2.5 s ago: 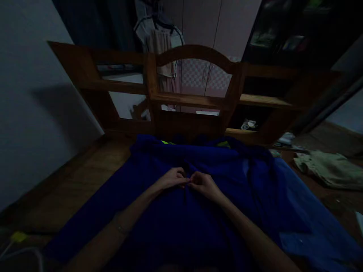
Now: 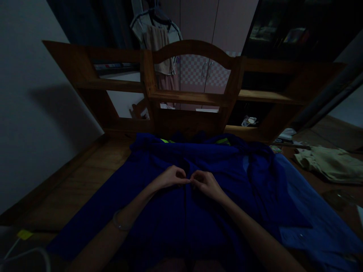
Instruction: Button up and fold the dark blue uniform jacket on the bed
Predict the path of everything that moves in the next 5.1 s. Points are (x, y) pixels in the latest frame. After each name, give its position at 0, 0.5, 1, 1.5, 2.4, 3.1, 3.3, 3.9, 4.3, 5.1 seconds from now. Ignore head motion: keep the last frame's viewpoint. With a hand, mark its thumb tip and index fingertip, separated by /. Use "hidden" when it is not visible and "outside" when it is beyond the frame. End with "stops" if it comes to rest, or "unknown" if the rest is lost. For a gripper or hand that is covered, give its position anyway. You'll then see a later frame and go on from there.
dark blue uniform jacket: (187, 196) (186, 197) (186, 197) (186, 197) (186, 197) (186, 197) (185, 197) (186, 198) (187, 199) (186, 188)
left hand: (190, 181)/(186, 181) (188, 182)/(188, 181) (186, 185)/(184, 185) (189, 181)/(184, 186) (189, 180)/(188, 181) (185, 183)/(186, 183) (186, 182)/(185, 183) (163, 180)/(164, 168) (157, 177)/(158, 179) (156, 156)/(163, 148)
right hand: (192, 180)/(191, 181) (192, 178)/(192, 180) (192, 180)/(191, 181) (191, 178)/(191, 180) (194, 180)/(193, 180) (192, 179)/(192, 182) (192, 178)/(192, 181) (215, 182)/(215, 171) (223, 174)/(217, 168) (211, 180)/(210, 170)

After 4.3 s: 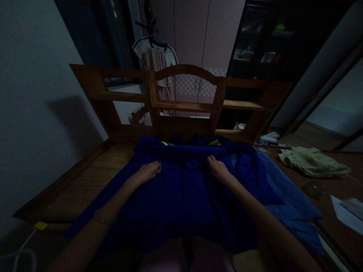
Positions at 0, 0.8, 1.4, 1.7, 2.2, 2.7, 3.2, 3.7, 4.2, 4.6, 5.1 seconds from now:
dark blue uniform jacket: (185, 187) (184, 178) (182, 179) (184, 180) (191, 180) (191, 177) stops
left hand: (159, 171)/(160, 172) (158, 154)/(163, 148) (179, 187)/(181, 181) (181, 187)/(182, 184) (189, 186)/(191, 184) (190, 186)/(191, 183) (190, 186)/(191, 183) (192, 183)/(190, 183) (191, 185)/(189, 181) stops
right hand: (214, 165)/(209, 162) (204, 168)/(203, 161) (192, 191)/(188, 190) (192, 193)/(186, 188) (199, 189)/(194, 184) (198, 186)/(195, 184) stops

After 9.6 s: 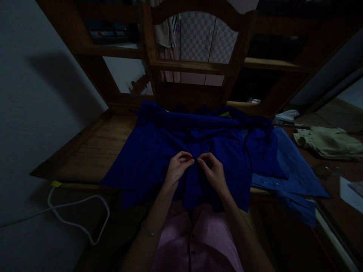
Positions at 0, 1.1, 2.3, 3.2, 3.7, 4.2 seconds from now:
dark blue uniform jacket: (194, 150) (192, 151) (188, 151) stops
left hand: (195, 160)/(192, 157) (180, 165)/(184, 160) (186, 159)/(182, 156) (178, 160)/(179, 156) (179, 191)/(180, 184) (180, 189)/(181, 187)
right hand: (201, 160)/(200, 160) (234, 169)/(244, 161) (292, 139)/(301, 133) (226, 189)/(215, 183) (194, 198)/(191, 190) (195, 193)/(191, 192)

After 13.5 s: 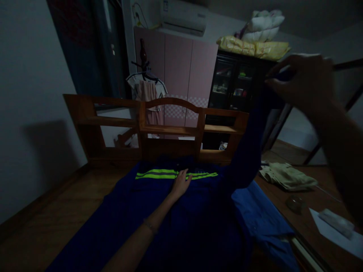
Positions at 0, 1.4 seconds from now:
left hand: (192, 176)/(189, 169) (140, 174)/(138, 171)

